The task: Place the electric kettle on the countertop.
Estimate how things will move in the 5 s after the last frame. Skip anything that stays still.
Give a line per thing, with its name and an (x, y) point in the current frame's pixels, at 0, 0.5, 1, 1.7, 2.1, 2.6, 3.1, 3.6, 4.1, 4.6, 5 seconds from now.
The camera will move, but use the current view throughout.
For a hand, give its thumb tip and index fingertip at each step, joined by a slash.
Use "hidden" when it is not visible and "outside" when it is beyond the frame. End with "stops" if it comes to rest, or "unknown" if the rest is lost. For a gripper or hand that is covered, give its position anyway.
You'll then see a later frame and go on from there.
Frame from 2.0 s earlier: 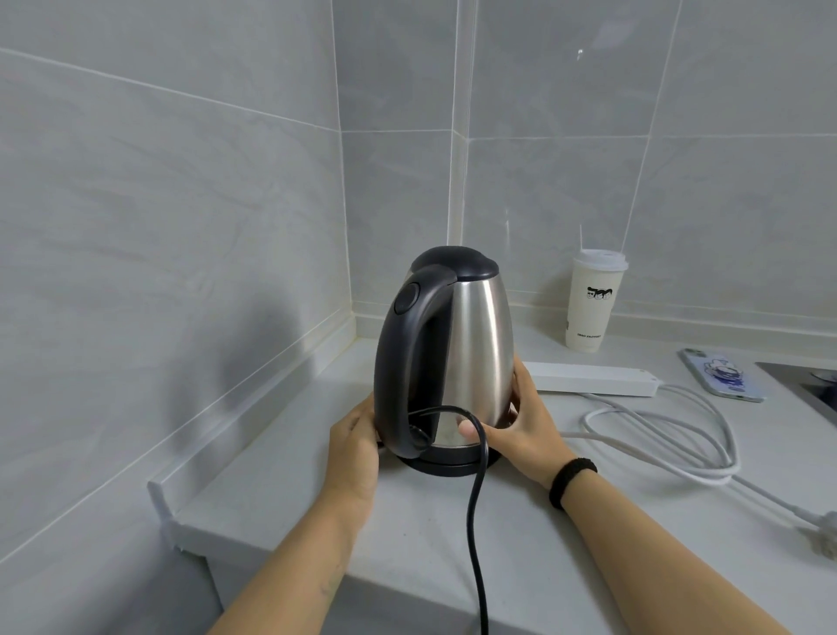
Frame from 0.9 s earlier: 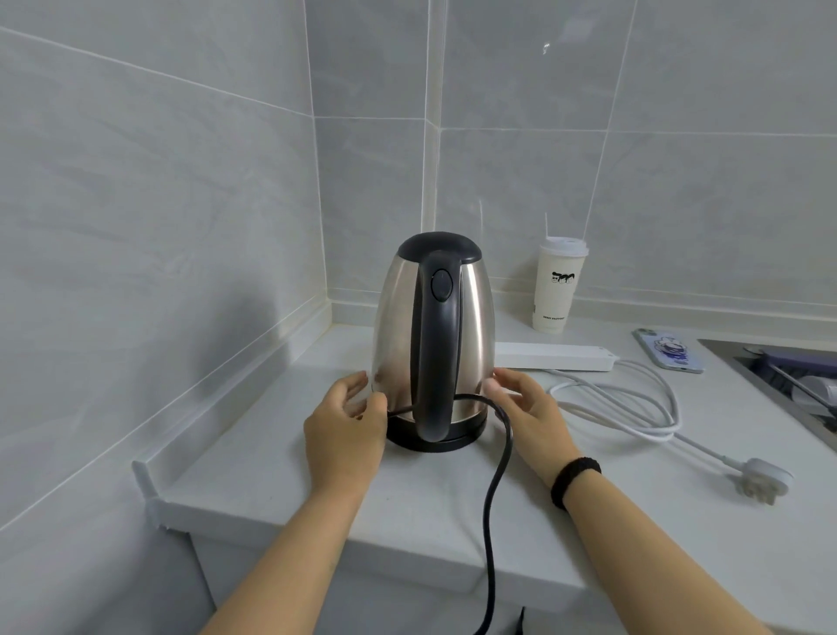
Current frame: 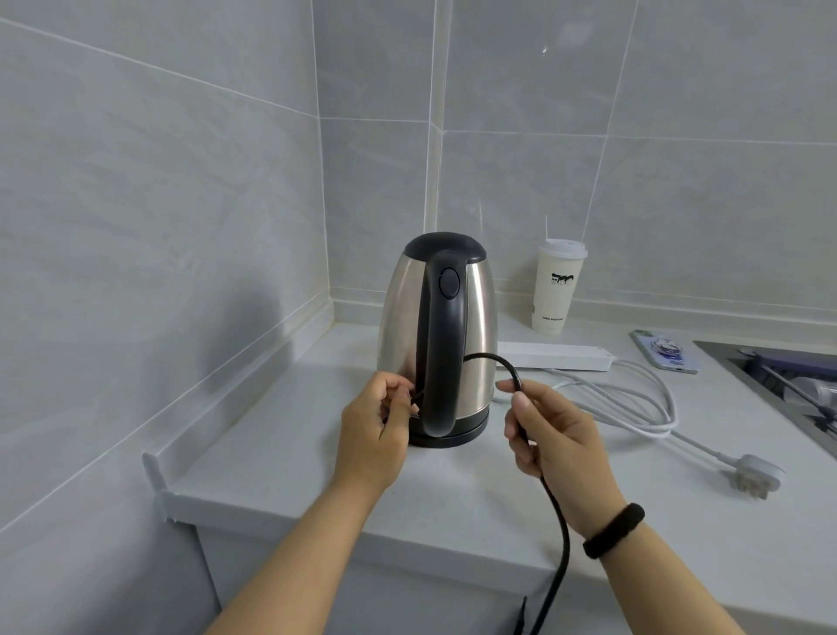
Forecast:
black kettle cord with plug: (511, 374) (466, 366) (397, 354) (387, 341) (360, 334) (356, 336) (317, 372) (306, 376) (312, 372) (346, 374) (364, 373)
left hand: (403, 390)/(413, 394) (396, 378)/(404, 381) (356, 362)/(375, 403) (328, 358)/(362, 387) (368, 362)/(382, 374) (392, 373)/(402, 389) (338, 368)/(350, 366) (324, 370)/(332, 367) (355, 366)/(350, 372) (397, 379)/(397, 385) (404, 387)/(403, 389)
right hand: (516, 398)/(495, 390) (466, 370)/(460, 394) (455, 383)/(452, 403) (487, 401)/(475, 403) (453, 379)/(433, 396) (447, 400)/(422, 403) (460, 474)/(458, 441) (521, 454)/(529, 457) (494, 374)/(502, 381) (436, 370)/(440, 371) (432, 384)/(430, 379)

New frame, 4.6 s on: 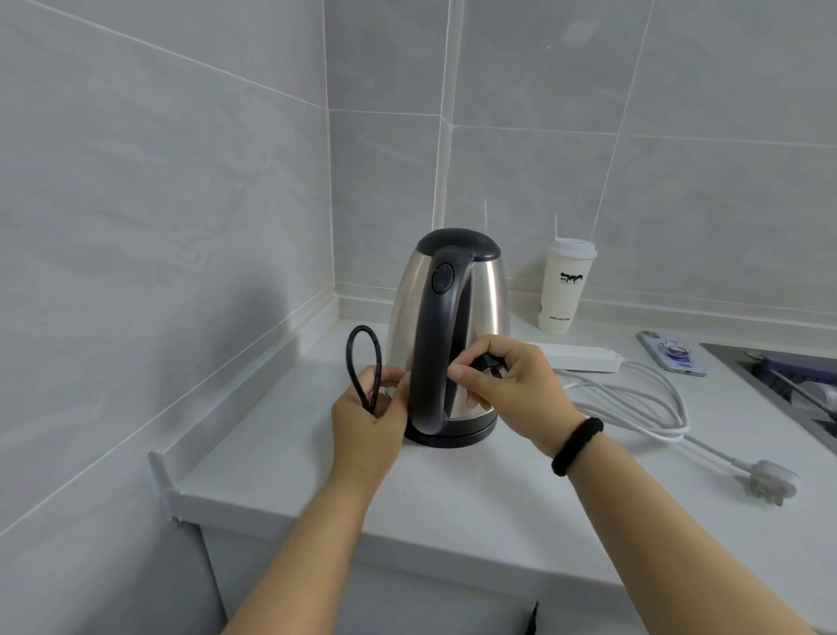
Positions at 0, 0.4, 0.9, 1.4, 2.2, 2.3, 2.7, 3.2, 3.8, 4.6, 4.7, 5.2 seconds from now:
black kettle cord with plug: (366, 374) (385, 373) (371, 370) (378, 373) (330, 379) (317, 381) (337, 375) (357, 376) (360, 364) (373, 401) stops
left hand: (409, 378)/(409, 384) (416, 386)/(415, 389) (401, 366)/(403, 379) (417, 376)/(413, 365) (348, 356)/(355, 376) (331, 362)/(339, 375) (329, 341)/(336, 347) (342, 341)/(360, 363) (366, 353)/(331, 339) (397, 366)/(387, 329) (391, 371)/(386, 329) (364, 372)/(357, 347)
right hand: (451, 370)/(455, 371) (446, 384)/(444, 380) (460, 380)/(461, 348) (458, 374)/(449, 342) (475, 372)/(457, 365) (497, 370)/(488, 363) (499, 380)/(504, 374) (504, 367)/(502, 367) (508, 362)/(497, 365) (490, 365)/(498, 357) (482, 368)/(497, 357) (482, 368)/(495, 360)

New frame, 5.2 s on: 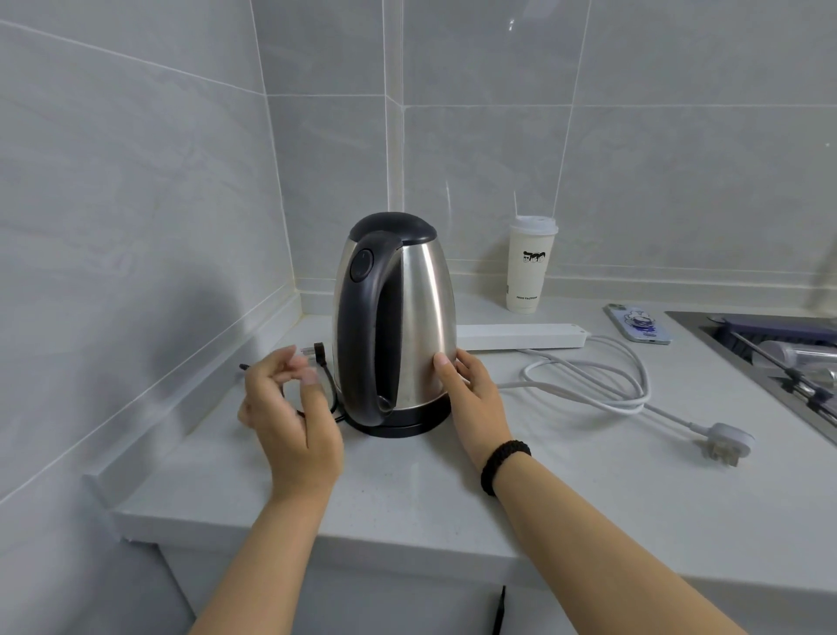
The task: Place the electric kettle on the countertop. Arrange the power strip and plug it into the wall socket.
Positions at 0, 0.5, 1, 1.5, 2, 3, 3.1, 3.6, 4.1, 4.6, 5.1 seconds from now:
white power strip with cable: (511, 336) (511, 336) (511, 336) (518, 333) (520, 336) (535, 354) (534, 355) (557, 360) (530, 318) (512, 299) (506, 296)
left hand: (307, 371)/(298, 346) (468, 433)/(469, 407) (489, 418)/(488, 353) (504, 377)/(492, 329) (498, 361)/(471, 325) (548, 376)/(513, 354) (547, 382)/(514, 355) (548, 410)/(524, 396) (533, 376)/(499, 339) (522, 363)/(475, 318) (525, 354)/(471, 314)
right hand: (437, 356)/(454, 346) (470, 365)/(475, 359) (520, 390)/(518, 363) (532, 390)/(543, 373) (594, 393)/(597, 405) (561, 369)/(568, 348) (566, 360)/(570, 350) (541, 356)/(564, 344) (553, 350)/(575, 310) (613, 335)/(629, 308) (513, 371)/(511, 319)

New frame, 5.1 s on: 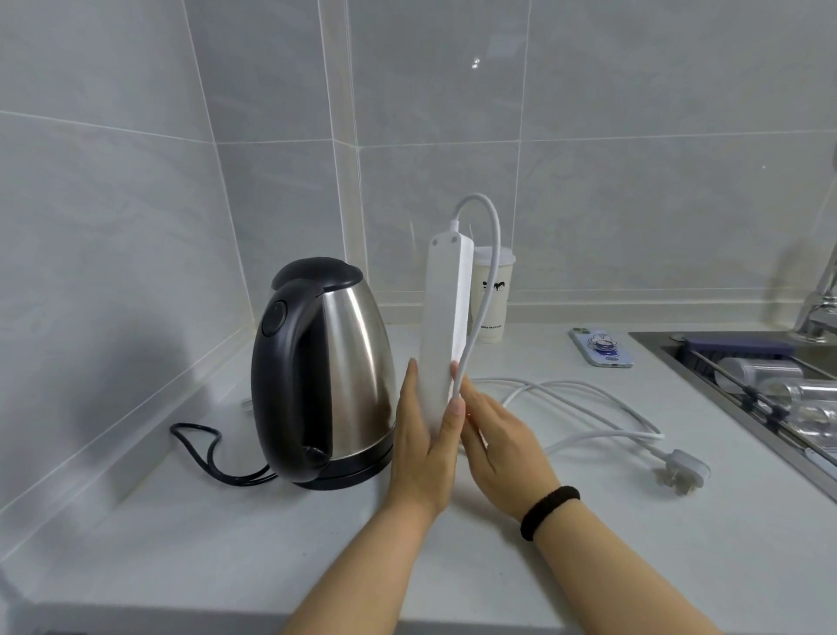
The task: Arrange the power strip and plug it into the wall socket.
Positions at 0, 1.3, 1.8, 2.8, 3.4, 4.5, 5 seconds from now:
white power strip with cable: (445, 338) (439, 352) (436, 359) (456, 374) (460, 378) (457, 379) (464, 380)
left hand: (465, 397)/(418, 355) (423, 385)/(461, 392) (401, 373)/(465, 384) (421, 381)/(474, 394) stops
right hand: (457, 414)/(450, 361) (569, 401)/(573, 409) (610, 440)/(646, 410) (561, 409)/(559, 409) (507, 410)/(510, 409) (564, 374)/(557, 367) (566, 377)/(555, 353)

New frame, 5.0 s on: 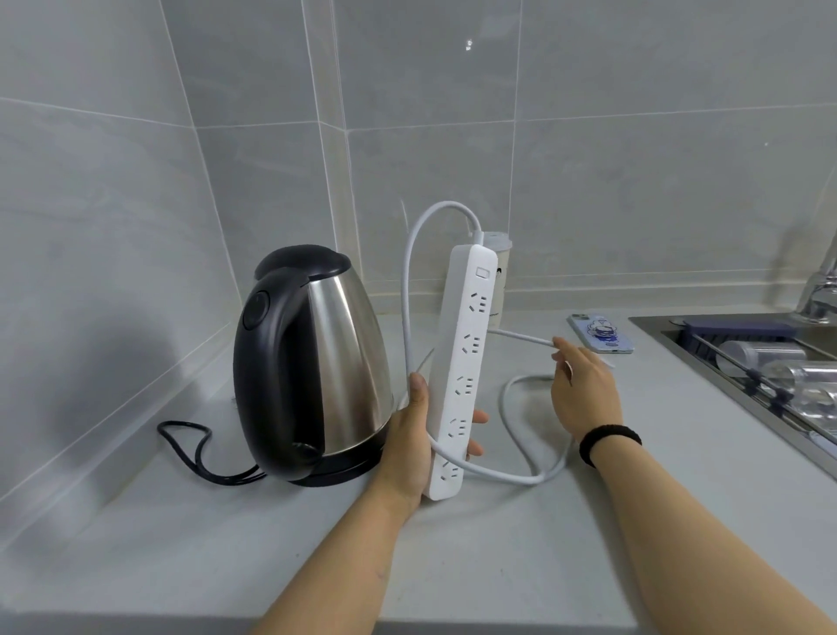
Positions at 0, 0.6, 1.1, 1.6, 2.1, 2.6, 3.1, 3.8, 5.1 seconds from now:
white power strip with cable: (460, 371) (456, 368) (450, 365) (433, 360) (434, 376) (437, 372) (450, 374) (468, 390) (562, 374)
left hand: (421, 372)/(474, 389) (422, 372)/(475, 391) (435, 378)/(466, 385) (422, 370)/(454, 381) (440, 380)/(447, 377) (444, 385)/(456, 375) (462, 388)/(471, 399) (451, 377)/(492, 389) (446, 376)/(519, 437)
right hand: (565, 365)/(554, 340) (574, 385)/(606, 377) (519, 424)/(603, 395) (527, 443)/(514, 438) (528, 427)/(523, 385) (487, 388)/(471, 373) (462, 406)/(447, 407) (475, 373)/(473, 371) (552, 334)/(571, 322)

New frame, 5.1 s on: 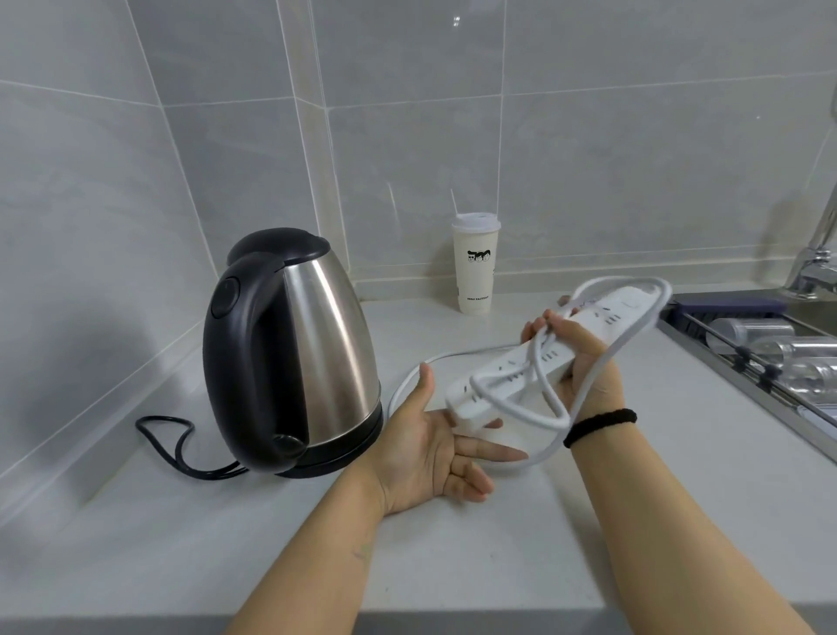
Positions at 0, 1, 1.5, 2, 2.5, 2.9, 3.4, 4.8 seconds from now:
stainless steel electric kettle: (293, 355) (293, 355) (293, 355) (293, 355) (293, 355) (293, 355) (293, 355) (371, 308)
black kettle cord with plug: (183, 462) (183, 462) (183, 462) (183, 462) (183, 462) (183, 462) (183, 462) (273, 351)
white power strip with cable: (552, 356) (582, 363) (568, 369) (543, 386) (548, 395) (550, 398) (543, 406) (526, 402)
left hand: (433, 362)/(508, 422) (420, 358)/(433, 353) (486, 398)/(485, 435) (494, 411)/(486, 452) (463, 388)/(473, 400) (418, 399)/(426, 370) (279, 447)/(175, 417) (375, 370)/(334, 333)
right hand: (541, 316)/(561, 303) (568, 329)/(566, 309) (560, 346)/(553, 321) (524, 358)/(515, 333) (521, 356)/(510, 336) (527, 352)/(524, 344) (520, 356)/(517, 347) (508, 362)/(497, 345)

